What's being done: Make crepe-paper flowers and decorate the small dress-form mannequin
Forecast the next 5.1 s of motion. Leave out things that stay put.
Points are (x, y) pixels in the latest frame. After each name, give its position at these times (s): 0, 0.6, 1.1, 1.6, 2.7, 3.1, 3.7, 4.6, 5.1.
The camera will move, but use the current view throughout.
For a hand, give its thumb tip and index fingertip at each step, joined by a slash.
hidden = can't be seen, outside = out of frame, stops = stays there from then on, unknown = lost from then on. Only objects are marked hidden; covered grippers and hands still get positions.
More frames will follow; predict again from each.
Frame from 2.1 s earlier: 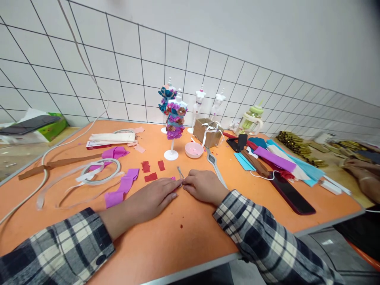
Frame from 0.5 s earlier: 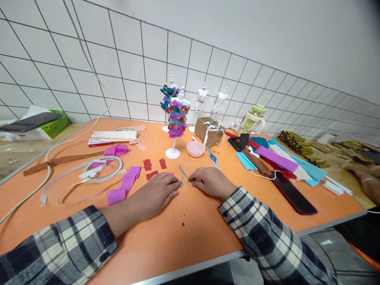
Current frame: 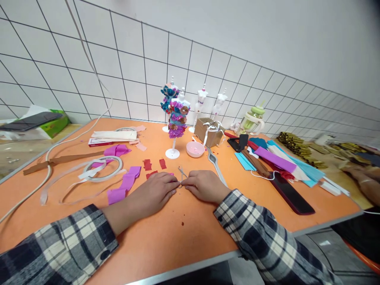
left hand: (176, 190)/(182, 188) (176, 190)/(182, 189) (178, 198)/(186, 196) (177, 198)/(185, 195) (175, 195)/(182, 196) (175, 196)/(180, 197) (175, 197)/(177, 195) (174, 195)/(177, 193) (135, 180)/(137, 178)
right hand: (186, 186)/(180, 185) (188, 183)/(184, 184) (189, 188)/(189, 189) (194, 181)/(190, 183) (191, 181)/(186, 181) (188, 184)/(181, 180) (189, 188)/(178, 184) (192, 183)/(183, 178) (189, 185)/(187, 186)

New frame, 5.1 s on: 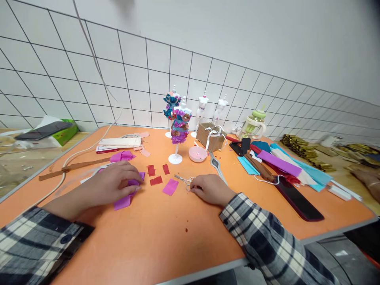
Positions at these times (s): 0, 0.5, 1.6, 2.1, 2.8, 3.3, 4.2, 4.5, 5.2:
small metal scissors: (184, 180) hidden (191, 176) stops
small purple crepe-paper piece: (170, 187) (163, 189) (164, 196) (166, 198) (167, 197) stops
long purple crepe-paper strip: (131, 188) (130, 178) (137, 177) stops
left hand: (140, 186)/(142, 184) (137, 180)/(139, 178) (157, 198)/(156, 202) (160, 201)/(159, 203) (163, 202)/(162, 206) stops
right hand: (193, 190)/(191, 191) (176, 189)/(177, 186) (167, 206)/(166, 208) (172, 201)/(170, 203) (169, 203)/(170, 203) (170, 200)/(171, 201) (170, 200)/(170, 200) (169, 200)/(171, 201) (171, 200)/(174, 200)

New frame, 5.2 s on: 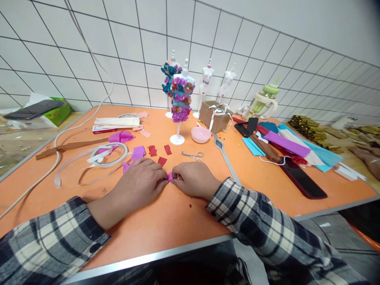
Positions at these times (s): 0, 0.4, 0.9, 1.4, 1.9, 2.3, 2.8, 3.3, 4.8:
small red crepe-paper piece: (162, 161) (162, 161) (162, 161) (162, 161) (161, 162) (166, 169) (168, 169) (167, 170) (174, 174)
left hand: (167, 180)/(164, 182) (167, 180)/(167, 182) (168, 180)/(167, 183) (167, 179)/(167, 182) (153, 175)/(156, 180) (161, 179)/(162, 184) (163, 178)/(163, 182) (164, 179)/(163, 183) (165, 176)/(166, 178)
right hand: (173, 179)/(176, 179) (172, 179)/(173, 179) (172, 178)/(171, 177) (172, 179)/(171, 177) (168, 171)/(160, 168) (174, 177)/(166, 179) (166, 180)/(167, 176) (169, 177)/(168, 177) (168, 177)/(171, 176)

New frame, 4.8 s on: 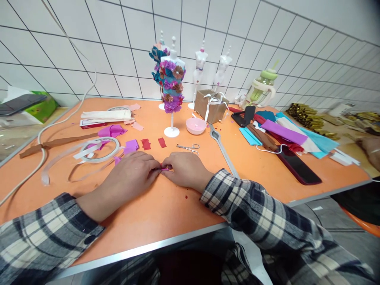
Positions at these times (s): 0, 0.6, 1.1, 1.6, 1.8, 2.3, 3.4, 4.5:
small purple crepe-paper piece: (166, 169) (163, 169) (163, 169) (163, 168) (162, 170) (156, 169) (159, 164) (155, 152)
small red crepe-paper piece: (168, 167) hidden hidden hidden hidden (158, 166) hidden hidden
left hand: (158, 170)/(161, 171) (161, 170)/(160, 172) (160, 170)/(160, 172) (160, 170)/(162, 170) (160, 169)/(161, 171) (162, 171)/(159, 168) (156, 164)/(156, 168) (157, 156)/(153, 162)
right hand: (162, 170)/(165, 169) (166, 167)/(165, 170) (165, 168)/(166, 169) (165, 169)/(164, 168) (165, 172)/(169, 172) (162, 169)/(166, 168) (200, 138)/(199, 141) (186, 141)/(178, 144)

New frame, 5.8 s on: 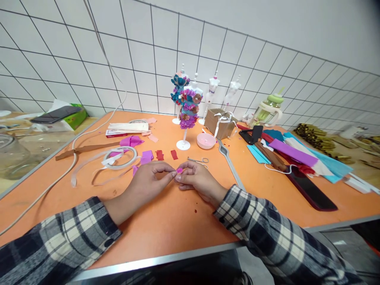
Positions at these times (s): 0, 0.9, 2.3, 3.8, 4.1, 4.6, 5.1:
small purple crepe-paper piece: (179, 170) (178, 171) (176, 203) (175, 183) (172, 185) (177, 171) (177, 171)
left hand: (175, 173)/(177, 178) (174, 170)/(175, 175) (176, 202)/(172, 208) (175, 183)/(175, 187) (174, 184)/(176, 184) (175, 173)/(173, 177) (176, 173)/(176, 178)
right hand: (171, 181)/(178, 172) (172, 179)/(179, 170) (176, 186)/(173, 189) (176, 181)/(175, 182) (178, 180)/(174, 183) (181, 174)/(181, 176) (182, 175)/(178, 176)

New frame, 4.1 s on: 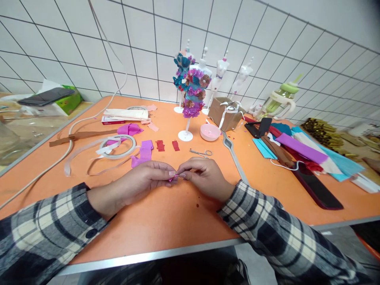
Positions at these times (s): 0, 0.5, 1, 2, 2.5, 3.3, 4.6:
small purple crepe-paper piece: (173, 178) (178, 164) (179, 164) (180, 164) (177, 159) hidden (179, 168)
left hand: (175, 178)/(177, 178) (176, 166)/(175, 169) (178, 166)/(178, 171) (171, 168)/(174, 168) (175, 162)/(172, 168) (172, 172)/(181, 174) (176, 169)/(174, 170)
right hand: (180, 173)/(176, 177) (183, 167)/(183, 169) (185, 168)/(180, 169) (179, 166)/(177, 171) (181, 167)/(176, 165) (181, 168)/(179, 166) (185, 168)/(180, 165)

